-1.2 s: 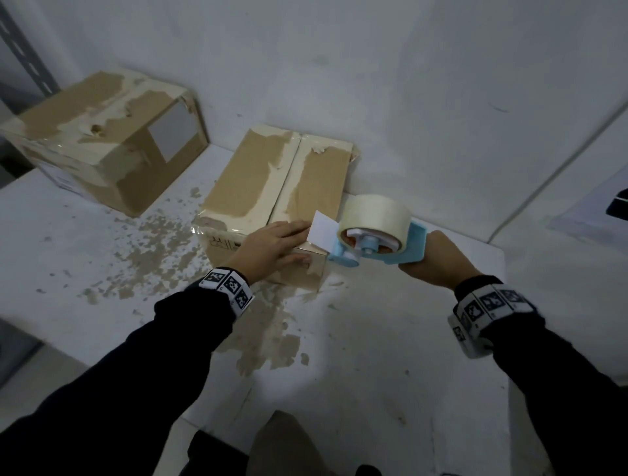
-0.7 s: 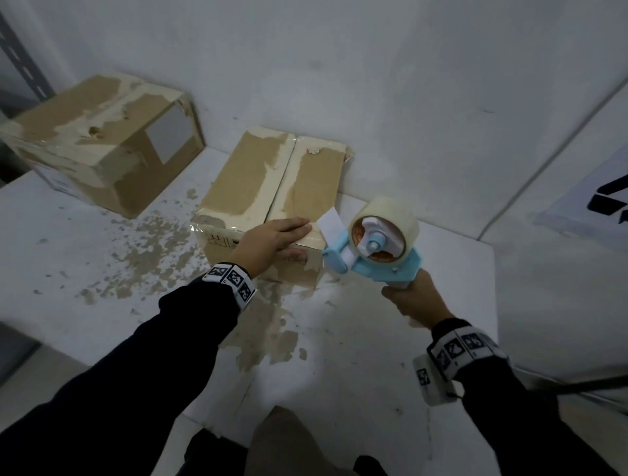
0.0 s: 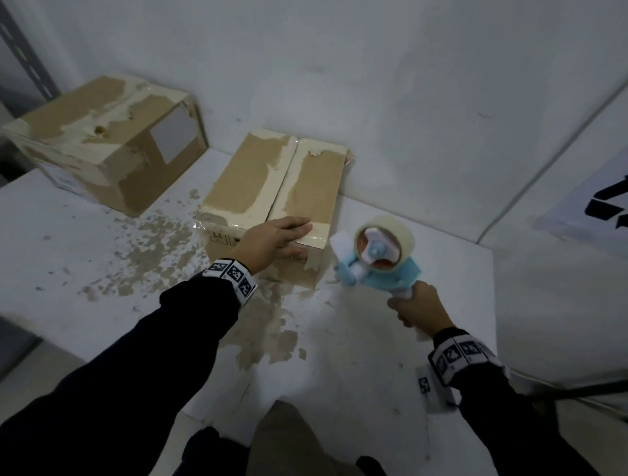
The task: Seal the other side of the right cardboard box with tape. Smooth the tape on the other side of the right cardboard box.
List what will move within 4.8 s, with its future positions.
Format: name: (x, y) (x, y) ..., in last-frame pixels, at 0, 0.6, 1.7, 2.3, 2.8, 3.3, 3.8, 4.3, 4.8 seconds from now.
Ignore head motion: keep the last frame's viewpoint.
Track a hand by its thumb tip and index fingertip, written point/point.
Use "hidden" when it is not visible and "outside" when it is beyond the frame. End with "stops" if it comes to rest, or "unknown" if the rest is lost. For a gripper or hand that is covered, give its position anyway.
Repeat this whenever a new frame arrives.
blue tape dispenser with tape roll: (378, 261) (376, 256) (363, 261) stops
left hand: (300, 251)/(309, 227) (301, 249)/(309, 224) (196, 220)/(210, 207) (188, 217)/(200, 196) (185, 219)/(199, 196) (205, 209)/(218, 197) (232, 206)/(248, 190) (232, 205)/(247, 189) (213, 187)/(219, 185)
right hand: (395, 304)/(399, 306) (349, 272)/(354, 283) (217, 221)/(216, 208) (184, 219)/(201, 212) (221, 240)/(231, 216) (245, 237)/(255, 222) (247, 243)/(261, 226) (262, 245)/(265, 232) (283, 249)/(308, 231)

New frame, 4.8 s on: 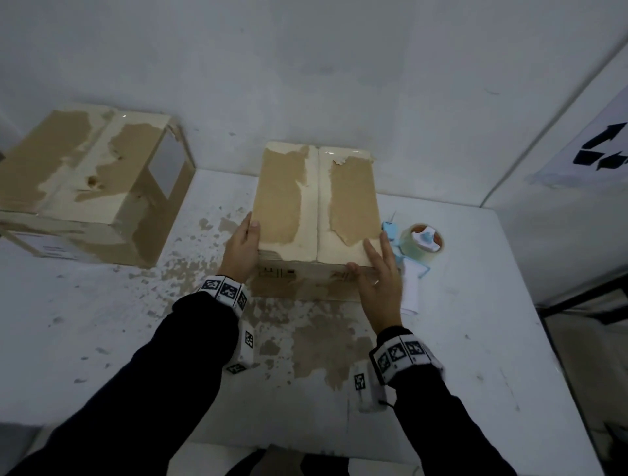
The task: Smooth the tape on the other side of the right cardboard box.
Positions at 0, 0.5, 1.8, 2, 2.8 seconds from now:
left hand: (255, 218)/(252, 212) (251, 216)/(252, 210) (252, 240)/(262, 224) (253, 239)/(263, 223) (255, 239)/(258, 219)
right hand: (350, 263)/(367, 239) (372, 263)/(383, 241) (350, 267)/(338, 249) (351, 265)/(350, 249) (367, 263)/(382, 230)

